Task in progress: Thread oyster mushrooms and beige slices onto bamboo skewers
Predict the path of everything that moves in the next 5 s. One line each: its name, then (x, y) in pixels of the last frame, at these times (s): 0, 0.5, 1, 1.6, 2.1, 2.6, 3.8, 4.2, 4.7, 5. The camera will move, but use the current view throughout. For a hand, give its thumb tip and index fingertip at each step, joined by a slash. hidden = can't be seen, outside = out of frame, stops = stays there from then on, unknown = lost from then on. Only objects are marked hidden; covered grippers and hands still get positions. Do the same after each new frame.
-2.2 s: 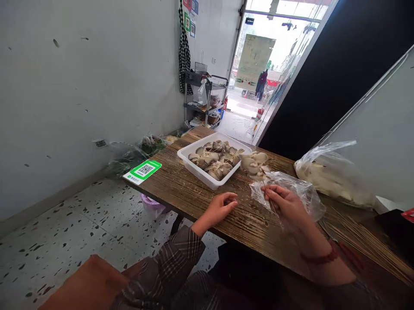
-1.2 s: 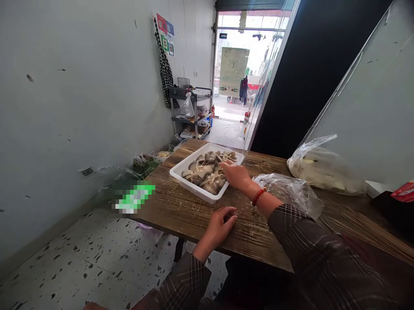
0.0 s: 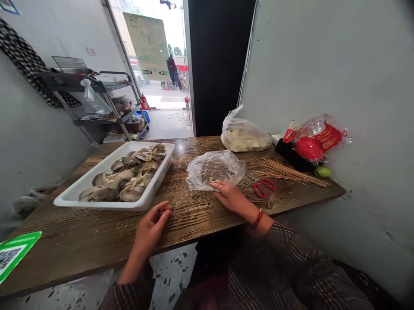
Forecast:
white tray of mushrooms: (122, 176) (122, 176) (122, 176) (122, 176) (122, 176) (122, 176) (94, 169) (95, 160) (102, 158) (102, 158)
empty clear plastic bag: (215, 170) (215, 170) (215, 172) (205, 170) (202, 171) (199, 172) (197, 180) (197, 180) (200, 176) (199, 175)
plastic bag of beige slices: (244, 135) (244, 135) (244, 135) (244, 135) (246, 141) (246, 154) stops
left hand: (172, 210)/(170, 202) (191, 198)/(188, 193) (209, 193)/(208, 181) (197, 185)/(198, 180) (196, 185)/(197, 179) (196, 185)/(195, 180) (118, 185)/(119, 186) (119, 175)/(118, 174) (175, 178)/(169, 170) unknown
right hand: (216, 193)/(209, 185) (227, 199)/(222, 199) (213, 190)/(209, 185) (227, 148)/(223, 139) (238, 155)/(235, 154) (228, 179)/(221, 175) (241, 206)/(238, 193) (240, 202)/(238, 191) (246, 197)/(244, 185) (247, 195)/(242, 186)

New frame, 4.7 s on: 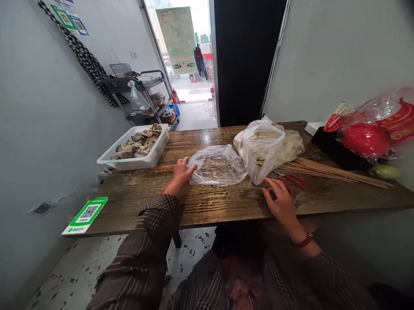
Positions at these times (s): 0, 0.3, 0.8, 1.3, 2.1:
empty clear plastic bag: (217, 165) (215, 165) (211, 165) (219, 161) (208, 169)
right hand: (264, 190)/(262, 178) (265, 189)/(260, 179) (223, 160)/(229, 140) (248, 142)/(249, 144) (225, 165)/(225, 167)

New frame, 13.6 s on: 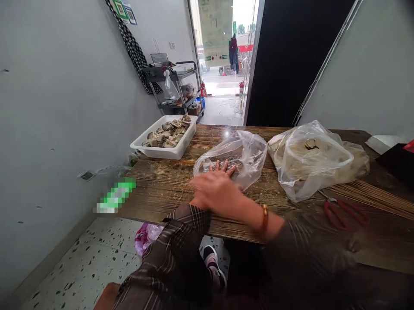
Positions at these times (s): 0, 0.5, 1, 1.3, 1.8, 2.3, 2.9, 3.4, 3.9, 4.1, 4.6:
empty clear plastic bag: hidden (220, 161) (217, 163) (226, 168) stops
plastic bag of beige slices: (316, 158) (316, 158) (316, 158) (316, 158) (319, 158) (316, 157) (321, 157) (313, 153) (304, 153) (301, 154) (300, 152)
right hand: (204, 191)/(199, 185) (232, 170)/(230, 164) (230, 178)/(223, 171) (316, 165)/(302, 156) (317, 154)/(325, 141) (332, 155)/(325, 146) (284, 191)/(279, 169) (278, 197)/(273, 187) (296, 178)/(289, 174) (313, 167)/(318, 152) (354, 154)/(361, 140)

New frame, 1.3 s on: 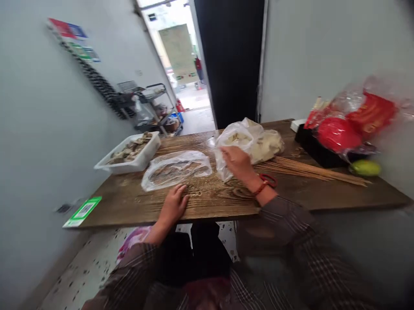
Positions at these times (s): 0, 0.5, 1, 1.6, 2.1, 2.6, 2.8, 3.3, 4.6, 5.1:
plastic bag of beige slices: (247, 145) (250, 148) (247, 148) (248, 146) (243, 145) (241, 146) (239, 147) (233, 146) (231, 150) (223, 153)
left hand: (187, 194)/(187, 185) (189, 198)/(188, 192) (191, 197)/(189, 191) (191, 199)/(189, 192) (242, 169)/(245, 167) (219, 163)/(213, 152) (216, 166)/(211, 158) (212, 163)/(209, 154) (217, 171)/(211, 156) (201, 162)/(202, 156)
right hand: (224, 154)/(218, 149) (241, 146)/(245, 134) (245, 144)/(247, 139) (222, 179)/(217, 163) (217, 184)/(214, 177) (227, 167)/(226, 165) (238, 155)/(242, 144) (253, 141)/(256, 130) unknown

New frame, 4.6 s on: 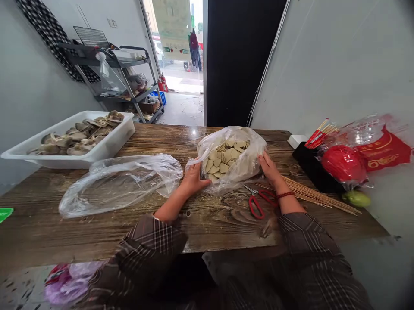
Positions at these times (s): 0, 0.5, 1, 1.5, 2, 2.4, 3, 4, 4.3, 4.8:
plastic bag of beige slices: (228, 158) (220, 161) (222, 159) (216, 155) (216, 156) (217, 156) (216, 156) (212, 156) stops
red-handled scissors: (260, 200) (260, 200) (256, 204) (277, 215) (301, 203) (299, 174) stops
bunch of bamboo skewers: (317, 196) (317, 196) (317, 196) (317, 196) (317, 196) (317, 196) (297, 194) (272, 203) (277, 203) (279, 205)
left hand: (209, 181)/(204, 161) (193, 169)/(193, 161) (204, 176)/(208, 162) (200, 173)/(199, 160) (200, 172)/(199, 159) (199, 174)/(199, 159) (199, 174)/(200, 160) (202, 171)/(205, 166) (238, 195)/(240, 186) (236, 175)/(241, 179)

